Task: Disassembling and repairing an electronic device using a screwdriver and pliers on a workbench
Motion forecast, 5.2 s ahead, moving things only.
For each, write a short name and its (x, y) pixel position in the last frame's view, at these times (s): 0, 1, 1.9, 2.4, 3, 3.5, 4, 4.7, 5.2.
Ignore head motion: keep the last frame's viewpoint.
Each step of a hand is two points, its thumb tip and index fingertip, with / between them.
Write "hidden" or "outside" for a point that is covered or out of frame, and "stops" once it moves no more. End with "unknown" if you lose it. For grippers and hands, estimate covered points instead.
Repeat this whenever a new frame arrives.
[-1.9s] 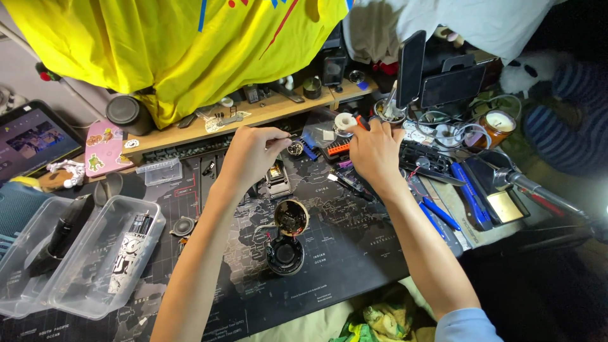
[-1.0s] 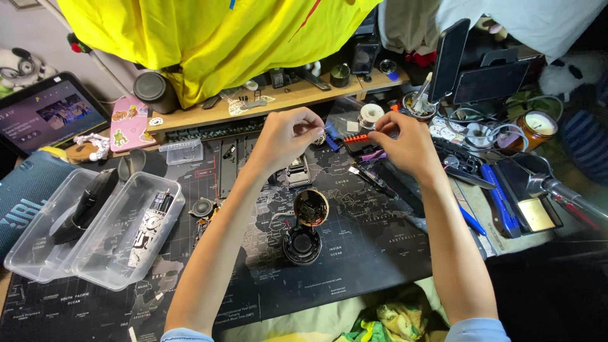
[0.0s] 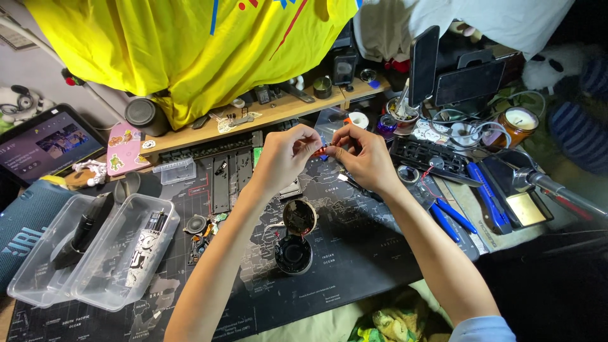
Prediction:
orange and black screwdriver: (348, 123) (349, 125) (389, 110) (383, 114) (357, 125) (320, 150) (308, 159) (305, 163) (316, 154)
orange bit holder: (321, 151) (314, 147) (357, 138) (360, 149) stops
blue bit holder: (324, 158) (324, 158) (321, 154) (320, 151) (319, 146) (285, 169) (278, 182) (281, 184) (287, 184)
left hand: (319, 143)/(320, 141) (321, 147)/(322, 140) (320, 158)/(323, 153) (311, 161)/(310, 161) (300, 133)/(303, 131) (281, 177)/(279, 166) (278, 184)/(277, 183) (286, 188)/(283, 189) (287, 183)/(284, 186)
right hand: (326, 148)/(332, 146) (326, 143)/(335, 143) (363, 129)/(366, 128) (364, 131)/(360, 125) (335, 146)/(331, 141) (300, 166)/(298, 162) (290, 180)/(287, 168) (287, 188)/(287, 182) (289, 182)/(291, 177)

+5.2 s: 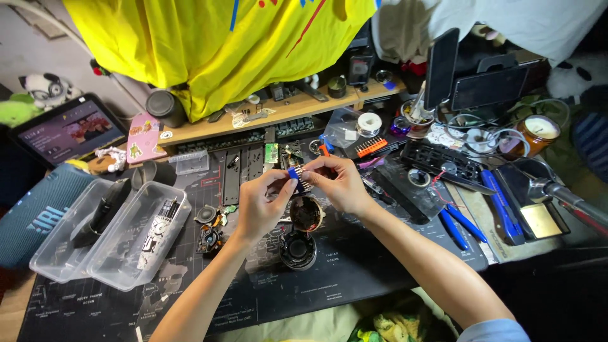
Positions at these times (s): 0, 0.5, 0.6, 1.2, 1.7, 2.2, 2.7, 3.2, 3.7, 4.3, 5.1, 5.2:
orange and black screwdriver: (325, 151) (388, 116) (394, 115) (372, 124) (330, 154) (328, 162) (317, 183) (317, 189) (328, 173) (335, 179) stops
blue bit holder: (295, 179) (269, 118) (289, 114) (297, 111) stops
silver cylindrical device with wired round cap: (298, 247) (298, 247) (298, 247) (298, 247) (298, 247) (298, 247) (298, 247) (298, 247) (298, 247) (300, 240) (284, 219) (284, 219)
small metal screwdriver bit: hidden (361, 122) (365, 119) (336, 136) (301, 178) (290, 192) (279, 207) (281, 206) (294, 200) hidden hidden hidden
left hand: (295, 177)/(292, 180) (272, 122)/(270, 123) (285, 121)/(284, 118) (323, 130)/(326, 128) (294, 177)/(296, 183) (261, 195)/(268, 187) (278, 213)/(272, 209) (278, 218)/(270, 215) (281, 249)/(273, 225) (302, 265)/(298, 225) (284, 244)/(288, 208) (285, 244)/(290, 207)
right hand: (298, 177)/(299, 172) (368, 118)/(362, 122) (375, 118)/(368, 122) (341, 134)/(342, 134) (303, 181)/(304, 169) (321, 162)/(353, 112) (305, 192)/(323, 161) (303, 196)/(329, 180) (318, 174)/(347, 137) (322, 182)/(343, 155) (324, 177)/(345, 160) (325, 175)/(345, 159)

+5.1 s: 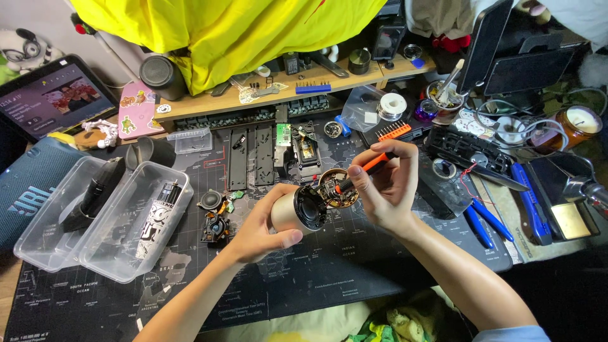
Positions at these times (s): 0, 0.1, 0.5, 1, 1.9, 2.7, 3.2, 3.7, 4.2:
orange and black screwdriver: (367, 167) (366, 165) (365, 167) (334, 178) (301, 198) (305, 203) stops
silver cylindrical device with wired round cap: (299, 210) (299, 210) (301, 211) (278, 197) (255, 213) stops
left hand: (301, 240)/(304, 198) (304, 240)/(307, 197) (307, 243)/(305, 196) (291, 221)/(285, 181) (258, 230)/(259, 194) (251, 222)/(256, 193) (253, 219)/(259, 189) stops
right hand: (352, 168)/(378, 150) (354, 166)/(378, 148) (350, 168)/(379, 144) (346, 165)/(344, 184) (315, 193)/(320, 212) (304, 204)/(305, 219) (305, 204)/(304, 211) (304, 204)/(300, 204) (303, 205)/(299, 200)

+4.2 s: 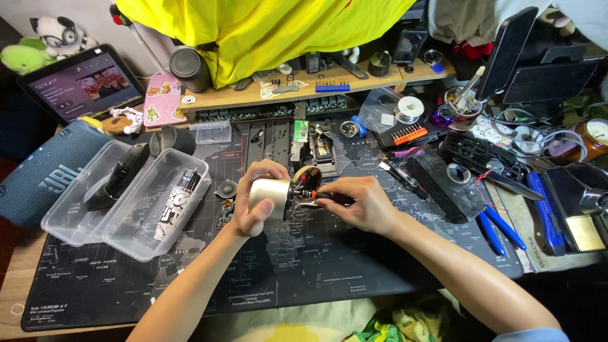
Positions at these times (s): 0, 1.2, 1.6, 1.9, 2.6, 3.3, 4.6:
right hand: (320, 198)/(316, 193) (318, 195)/(317, 211) (319, 198)/(318, 203) (319, 199)/(318, 199) (323, 193)/(328, 203) (321, 202)/(325, 193) (327, 190)/(335, 204)

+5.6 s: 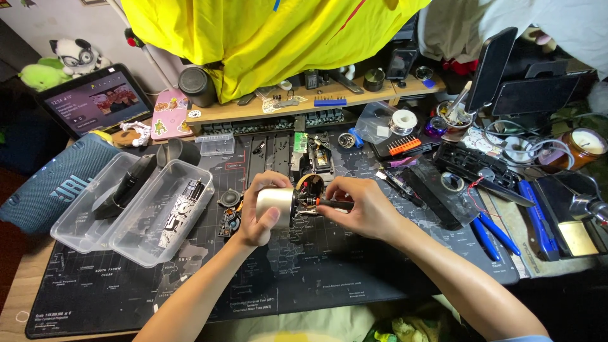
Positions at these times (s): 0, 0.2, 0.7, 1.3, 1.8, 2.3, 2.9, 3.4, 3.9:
orange and black screwdriver: (328, 203) (325, 202) (329, 204) (325, 202) (344, 193) (332, 197) (332, 199) stops
left hand: (279, 211)/(283, 189) (281, 215)/(283, 191) (279, 213)/(282, 190) (279, 213)/(282, 189) (262, 197)/(272, 179) (277, 208)/(281, 185) (276, 214)/(280, 190) (267, 220)/(273, 193) (270, 223)/(277, 194)
right hand: (319, 208)/(327, 200) (326, 197)/(335, 214) (321, 208)/(326, 201) (324, 195)/(328, 205) (330, 192)/(329, 191) (323, 196)/(325, 196) (324, 199)/(326, 198) (323, 204)/(326, 199) (324, 209)/(324, 198)

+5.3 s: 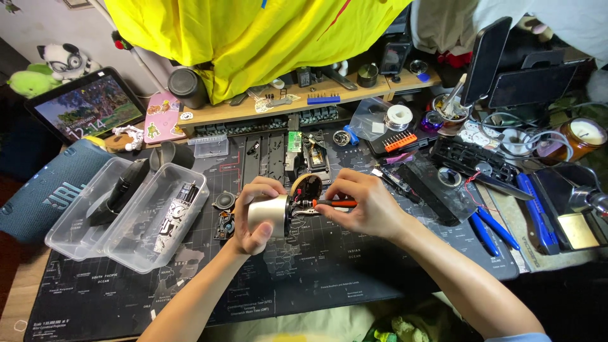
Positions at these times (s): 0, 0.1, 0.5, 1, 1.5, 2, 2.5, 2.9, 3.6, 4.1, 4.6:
orange and black screwdriver: (328, 202) (328, 202) (330, 196) (326, 201) (322, 202) (326, 200) (325, 199) (320, 197) (336, 178) (321, 202) (335, 200)
silver cylindrical device with wired round cap: (270, 216) (269, 215) (262, 205) (268, 209) (272, 212) (268, 208) (269, 208) (270, 209) (268, 187) stops
left hand: (273, 228)/(275, 198) (272, 226)/(275, 197) (256, 210)/(262, 186) (265, 215)/(270, 191) (275, 221)/(278, 193) (267, 215)/(273, 189) (271, 214)/(272, 188) (275, 221)/(274, 191) (268, 198)/(256, 164) (264, 194)/(252, 165) (282, 201)/(276, 168)
right hand: (318, 206)/(327, 202) (318, 207)/(326, 200) (323, 203)/(330, 194) (320, 207)/(324, 198) (318, 201)/(328, 208) (326, 208)/(325, 197) (323, 207)/(326, 198) (317, 203)/(326, 200) (338, 180)/(343, 185) (326, 198)/(334, 188) (492, 208)/(506, 203)

